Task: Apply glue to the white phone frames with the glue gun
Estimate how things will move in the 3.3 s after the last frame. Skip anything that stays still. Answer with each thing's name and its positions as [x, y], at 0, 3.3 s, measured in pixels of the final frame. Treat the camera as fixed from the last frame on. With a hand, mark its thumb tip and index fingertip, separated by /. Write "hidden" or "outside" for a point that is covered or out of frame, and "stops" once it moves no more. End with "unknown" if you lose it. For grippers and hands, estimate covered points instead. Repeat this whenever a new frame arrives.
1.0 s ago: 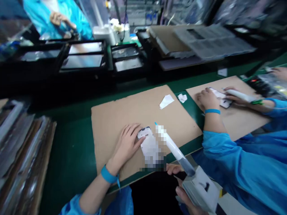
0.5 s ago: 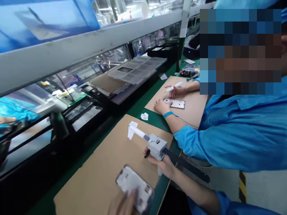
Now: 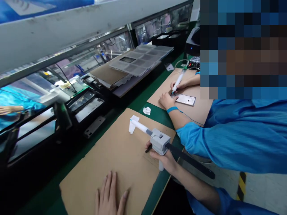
right hand: [149, 152]/[145, 148] [156, 158]/[156, 148]

